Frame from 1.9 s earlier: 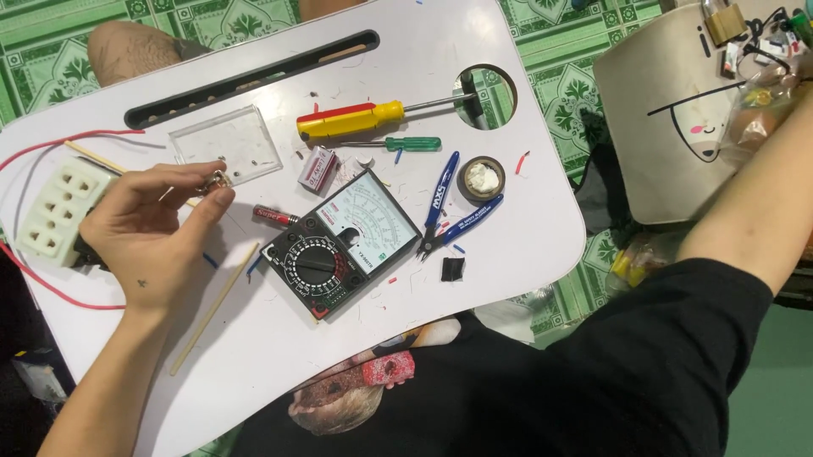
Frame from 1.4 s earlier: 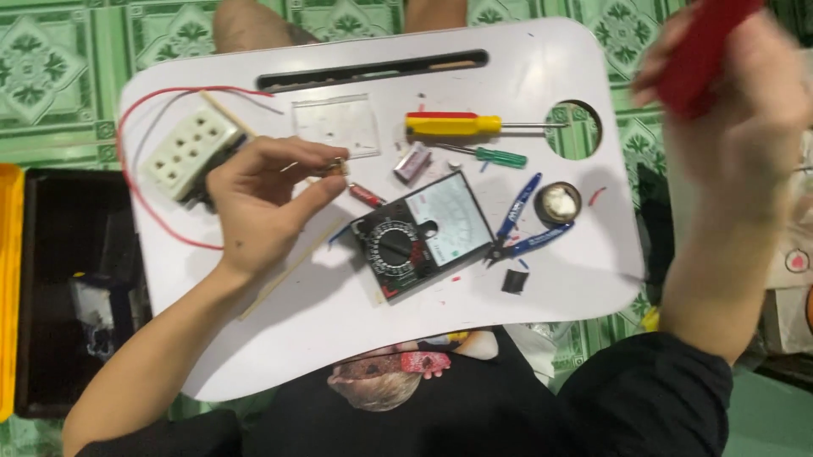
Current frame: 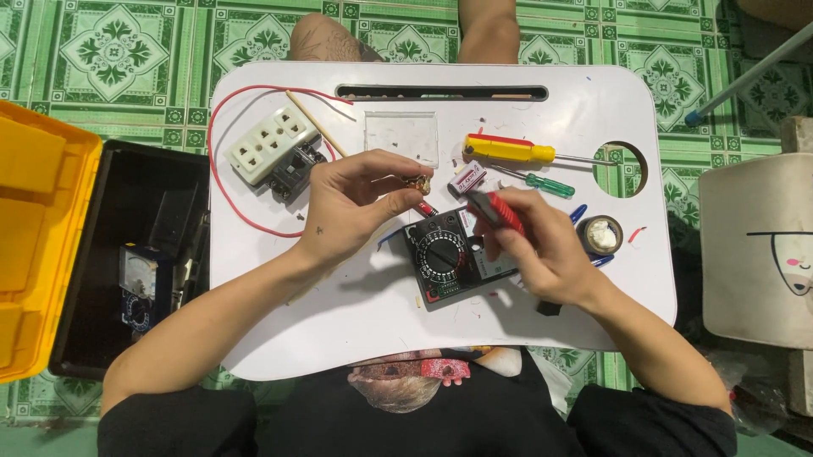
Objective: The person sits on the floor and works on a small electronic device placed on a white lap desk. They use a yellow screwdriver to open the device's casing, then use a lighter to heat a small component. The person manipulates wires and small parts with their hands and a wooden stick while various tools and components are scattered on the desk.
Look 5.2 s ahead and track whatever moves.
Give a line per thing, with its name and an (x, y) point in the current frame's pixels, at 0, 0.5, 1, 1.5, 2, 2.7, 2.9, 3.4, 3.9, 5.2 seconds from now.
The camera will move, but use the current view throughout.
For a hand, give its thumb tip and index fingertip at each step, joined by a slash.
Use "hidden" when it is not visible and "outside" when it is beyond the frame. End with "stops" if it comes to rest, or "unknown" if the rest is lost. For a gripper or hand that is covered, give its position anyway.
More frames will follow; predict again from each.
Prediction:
red utility knife: (500, 213) (494, 226) (491, 233) (487, 238) (488, 238) stops
small brass meter component: (418, 183) (426, 200) (430, 209) (429, 214) (429, 214) (430, 216) (432, 219) (431, 216) (432, 215) (432, 226)
left hand: (428, 198)/(423, 170) (431, 215)/(427, 188) (433, 227)/(423, 204) (432, 223)/(420, 225) (430, 219)/(419, 230) (419, 220)/(419, 235) (422, 220)/(421, 236) (418, 218)/(420, 237) (421, 218)/(422, 237) (429, 228)/(425, 239)
right hand: (501, 232)/(484, 200) (491, 236)/(477, 204) (485, 244)/(472, 210) (480, 252)/(469, 215) (485, 250)/(470, 215) (489, 247)/(473, 213) (498, 244)/(476, 217) (492, 252)/(469, 219) (493, 247)/(472, 215) (494, 245)/(471, 217)

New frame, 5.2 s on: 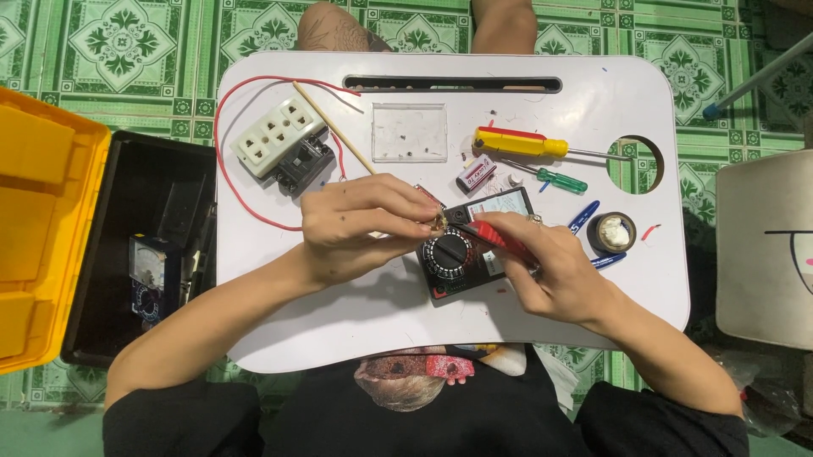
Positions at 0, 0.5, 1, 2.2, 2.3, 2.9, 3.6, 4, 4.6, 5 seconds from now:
red utility knife: (500, 240) (545, 194) (577, 141) (594, 126) stops
small brass meter component: (438, 223) (427, 175) (426, 174) (436, 187) (436, 188) (404, 123) (391, 121) (402, 133) (407, 138) (407, 140)
small green screwdriver: (546, 176) (546, 176) (546, 176) (543, 172) (525, 167) (566, 167) (537, 170) (522, 172) (518, 174) (517, 177)
left hand: (435, 226)/(431, 237) (430, 191)/(420, 176) (430, 190)/(416, 175) (435, 198)/(440, 166) (434, 196)/(440, 166) (400, 135)/(399, 102) (388, 131)/(390, 98) (396, 142)/(405, 114) (399, 149)/(407, 125) (400, 148)/(407, 126)
right hand: (502, 243)/(479, 214) (532, 228)/(529, 157) (575, 164)/(576, 97) (541, 172)/(538, 162) (543, 177)/(540, 167) (556, 175)/(557, 165) (557, 179)/(546, 170) (541, 181)/(532, 168) (536, 181)/(528, 168) (533, 181)/(527, 171)

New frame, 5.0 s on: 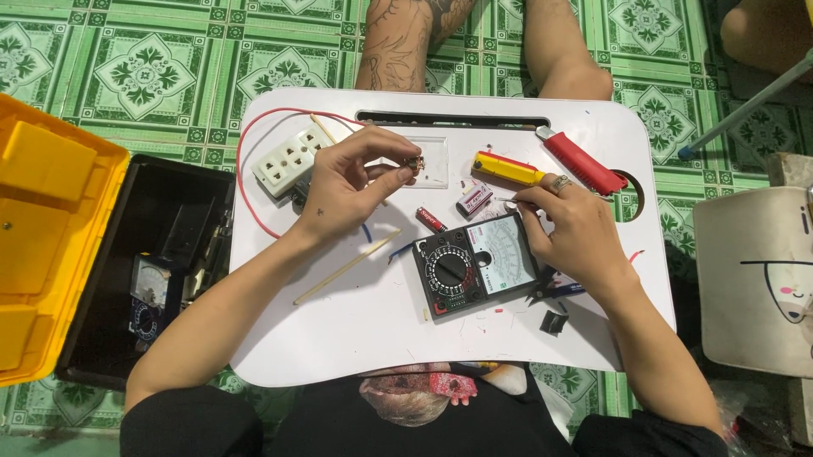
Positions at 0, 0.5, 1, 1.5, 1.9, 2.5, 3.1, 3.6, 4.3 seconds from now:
small brass meter component: (415, 164) (420, 168) (430, 176) (432, 181) stops
left hand: (409, 171)/(416, 152) (414, 177)/(421, 155) (422, 187)/(431, 166) (426, 190)/(434, 170) stops

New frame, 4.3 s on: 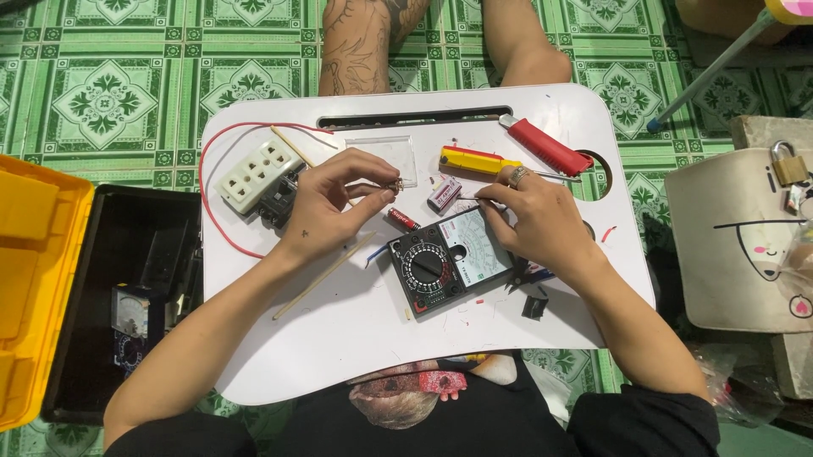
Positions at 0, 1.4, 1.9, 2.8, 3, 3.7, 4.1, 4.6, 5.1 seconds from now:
small brass meter component: (396, 185) (374, 146) (388, 166) hidden hidden hidden hidden hidden hidden
small green screwdriver: (473, 199) hidden (483, 206) (485, 196) (485, 197) (483, 196) (487, 192) (493, 188) (486, 189)
left hand: (388, 194)/(395, 174) (373, 160)/(376, 135) (390, 176)/(396, 156) (397, 185)/(403, 173) (396, 184)/(402, 172) (397, 185)/(403, 174) (399, 172)/(398, 168) (400, 174)/(396, 172) (408, 186)/(413, 177)
right hand: (488, 204)/(481, 194) (509, 208)/(490, 189) (511, 213)/(497, 198) (498, 202)/(493, 190) (498, 202)/(493, 190) (497, 202)/(493, 192) (514, 185)/(510, 176) (512, 185)/(509, 179) (502, 191)/(496, 187)

